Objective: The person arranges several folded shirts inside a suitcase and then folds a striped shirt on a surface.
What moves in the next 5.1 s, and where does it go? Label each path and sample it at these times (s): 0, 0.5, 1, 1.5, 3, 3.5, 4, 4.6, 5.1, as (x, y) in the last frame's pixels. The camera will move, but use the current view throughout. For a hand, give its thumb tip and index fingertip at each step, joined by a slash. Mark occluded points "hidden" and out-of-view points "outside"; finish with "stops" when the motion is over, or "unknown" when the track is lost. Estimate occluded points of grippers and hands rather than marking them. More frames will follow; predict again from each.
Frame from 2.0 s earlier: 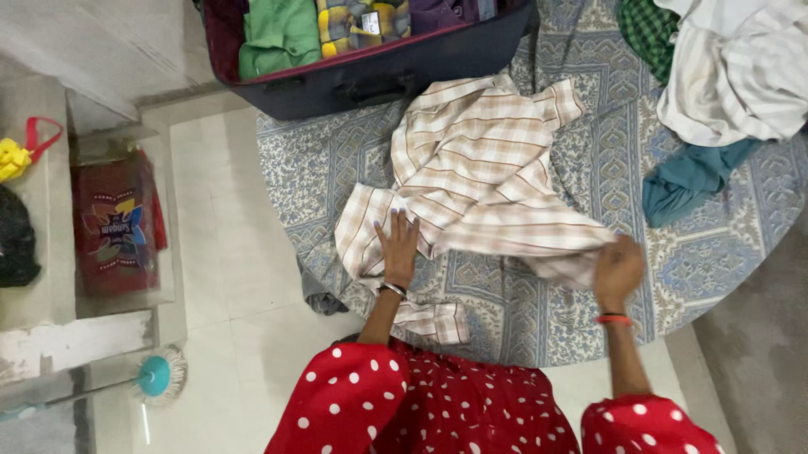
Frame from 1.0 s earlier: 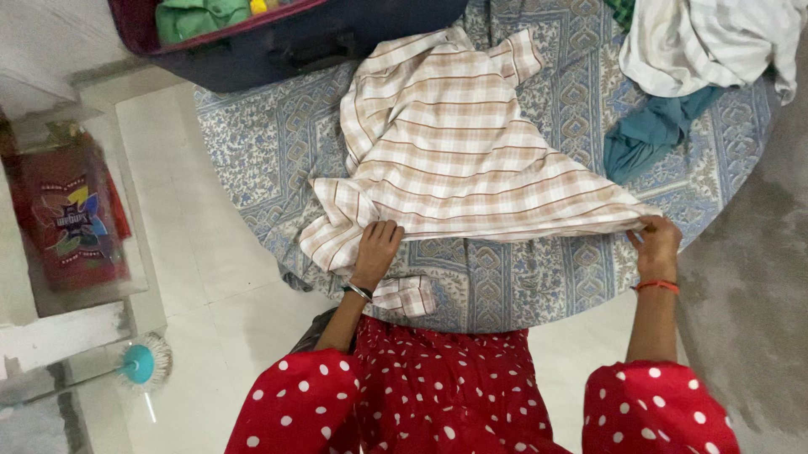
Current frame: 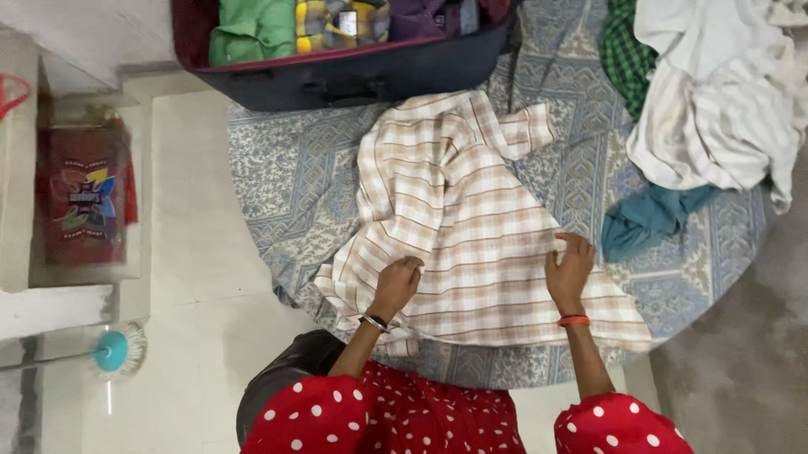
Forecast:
white and beige plaid shirt: (470, 233) (445, 216) (438, 213) (447, 212) (489, 200) (488, 193) (482, 210) (495, 225) (499, 224)
left hand: (418, 270)/(422, 265) (424, 190)/(420, 179) (404, 190)/(407, 192) (404, 185)/(408, 191) (406, 114)/(408, 101) (430, 167)/(433, 138) (469, 259)/(470, 230) (469, 284)/(463, 245) (440, 284)/(432, 254)
right hand: (555, 251)/(560, 235) (475, 190)/(480, 168) (450, 195)/(448, 168) (521, 176)/(529, 175) (642, 111)/(646, 113) (623, 194)/(638, 180) (603, 297)/(615, 291) (647, 327)/(664, 332) (608, 311)/(633, 297)

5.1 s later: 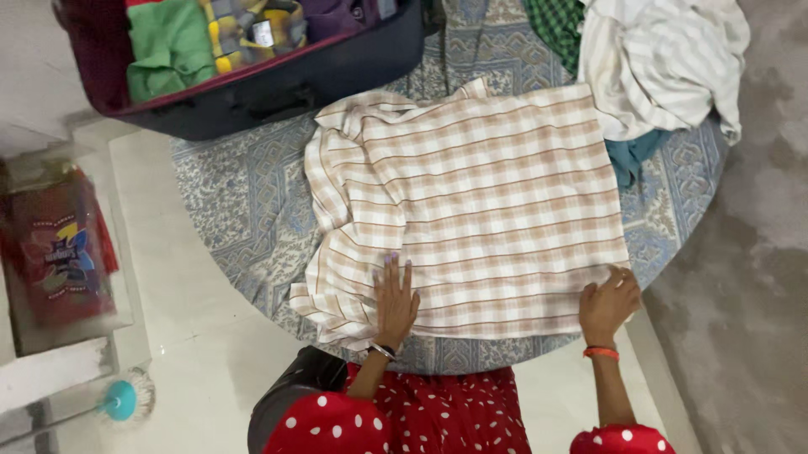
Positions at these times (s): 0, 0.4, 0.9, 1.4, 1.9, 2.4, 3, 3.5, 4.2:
white and beige plaid shirt: (467, 217) (449, 212) (418, 195) (375, 199) (376, 193) (413, 203) (423, 219) (417, 236) (422, 244)
left hand: (418, 287)/(404, 259) (337, 259)/(311, 249) (321, 276)/(318, 260) (295, 279)/(273, 263) (286, 278)/(285, 279) (305, 288)/(312, 284) (327, 332)/(321, 311) (332, 384)/(343, 373) (363, 345)/(340, 322)
right hand: (590, 285)/(612, 268) (428, 241)/(427, 224) (318, 198)/(309, 192) (285, 174)/(272, 153) (271, 160)/(272, 153) (305, 224)/(297, 208) (366, 309)/(362, 296) (332, 406)/(318, 377) (364, 340)/(369, 310)

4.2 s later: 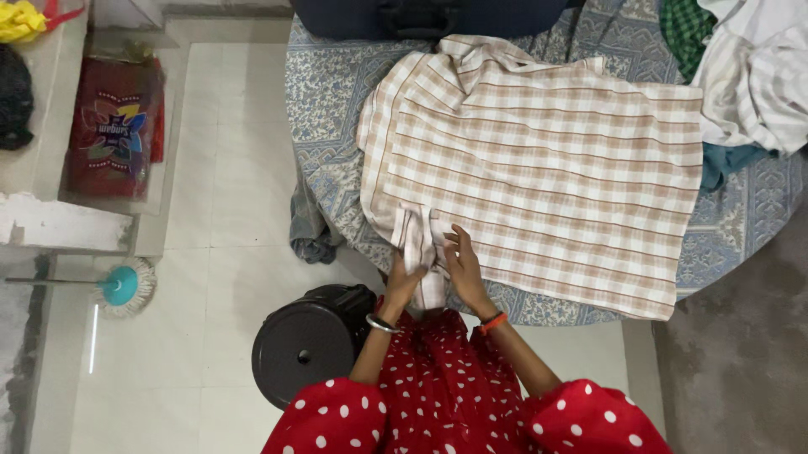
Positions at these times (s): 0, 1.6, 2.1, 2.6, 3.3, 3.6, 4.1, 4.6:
white and beige plaid shirt: (524, 177) (519, 173) (522, 173) (532, 149) (533, 164) (541, 157) (544, 153) (535, 157)
left hand: (425, 265)/(408, 240) (411, 182)/(413, 179) (401, 224)/(398, 222) (391, 175)/(392, 163) (488, 225)/(494, 210) (472, 214)/(471, 205) (478, 198)/(491, 180) (555, 252)/(564, 220)
right hand: (447, 246)/(453, 225) (566, 107)/(546, 109) (473, 214)/(481, 213) (487, 178)/(494, 161) (632, 283)/(630, 272) (664, 256)/(665, 248) (680, 234)/(695, 215) (650, 273)/(655, 269)

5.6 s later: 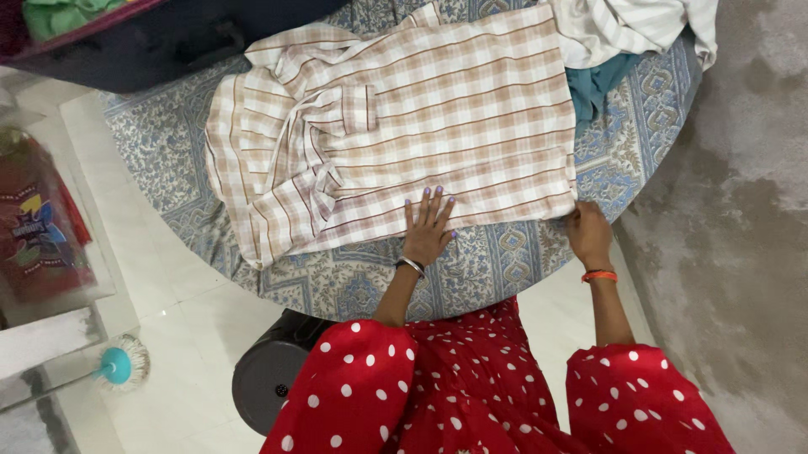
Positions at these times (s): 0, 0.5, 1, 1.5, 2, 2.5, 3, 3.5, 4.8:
white and beige plaid shirt: (401, 136) (402, 139) (398, 143) (379, 132) (337, 139) (315, 140) (327, 127) (375, 120) (399, 133)
left hand: (456, 231)/(452, 199) (460, 233)/(453, 198) (372, 236)/(362, 208) (326, 229)/(319, 208) (318, 221)/(310, 191) (297, 201)/(289, 176) (289, 156)/(285, 143) (297, 186)/(288, 168) (351, 223)/(343, 208)
right hand: (574, 215)/(574, 211) (566, 213)/(573, 185) (487, 191)/(491, 169) (356, 115)/(381, 78) (306, 13)/(314, 0) (236, 11)/(230, 5) (282, 106)/(269, 104) (425, 161)/(416, 145) (531, 170)/(532, 160)

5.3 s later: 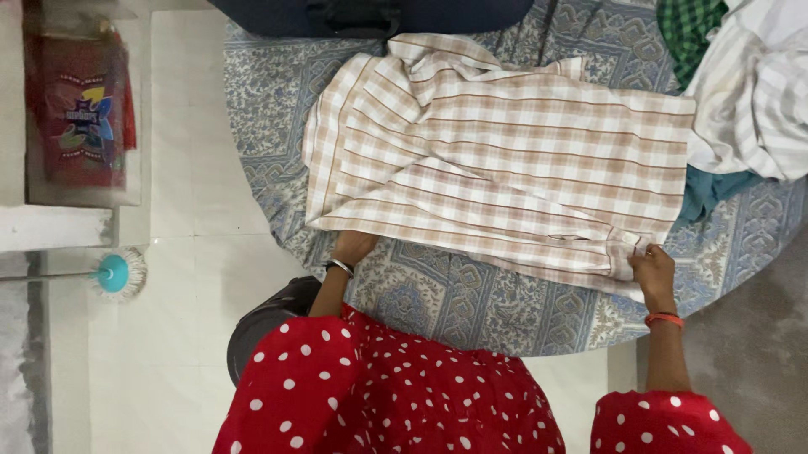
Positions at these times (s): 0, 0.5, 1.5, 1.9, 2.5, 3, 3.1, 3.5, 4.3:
white and beige plaid shirt: (499, 170) (502, 174) (491, 166) (499, 152) (481, 177) (458, 211) (459, 209) (444, 216) (445, 216)
left hand: (379, 232)/(379, 219) (379, 245)/(385, 231) (346, 237)/(363, 207) (354, 240)/(378, 212) (322, 205)/(335, 183) (283, 239)/(305, 210) (294, 251)/(314, 215) (373, 226)/(387, 201) (399, 197)/(411, 174)
right hand: (628, 252)/(634, 254) (565, 255)/(588, 234) (408, 242)/(419, 213) (556, 268)/(566, 229) (535, 284)/(540, 262) (474, 332)/(504, 300) (468, 322)/(488, 292) (400, 246)/(403, 228) (403, 200)/(409, 182)

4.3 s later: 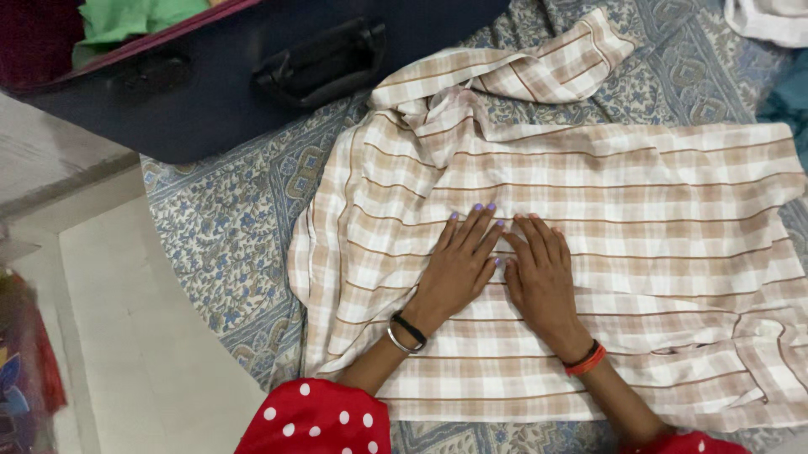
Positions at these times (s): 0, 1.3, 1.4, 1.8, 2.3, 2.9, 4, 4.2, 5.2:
white and beige plaid shirt: (543, 265) (543, 265) (543, 265) (543, 265) (543, 265) (530, 251) (539, 238) (524, 228) (520, 222)
left hand: (498, 260)/(502, 222) (489, 270)/(496, 236) (489, 272)/(495, 237) (488, 272)/(495, 237) (496, 267)/(502, 235) (541, 160)/(544, 136) (520, 118)/(535, 93) (581, 184)/(599, 153) (687, 291)/(708, 256)
right hand: (508, 261)/(507, 232) (517, 268)/(523, 238) (515, 269)/(522, 240) (514, 269)/(521, 238) (519, 267)/(526, 239) (749, 153)/(739, 131) (800, 176)/(807, 195) (797, 212)/(794, 224) outside

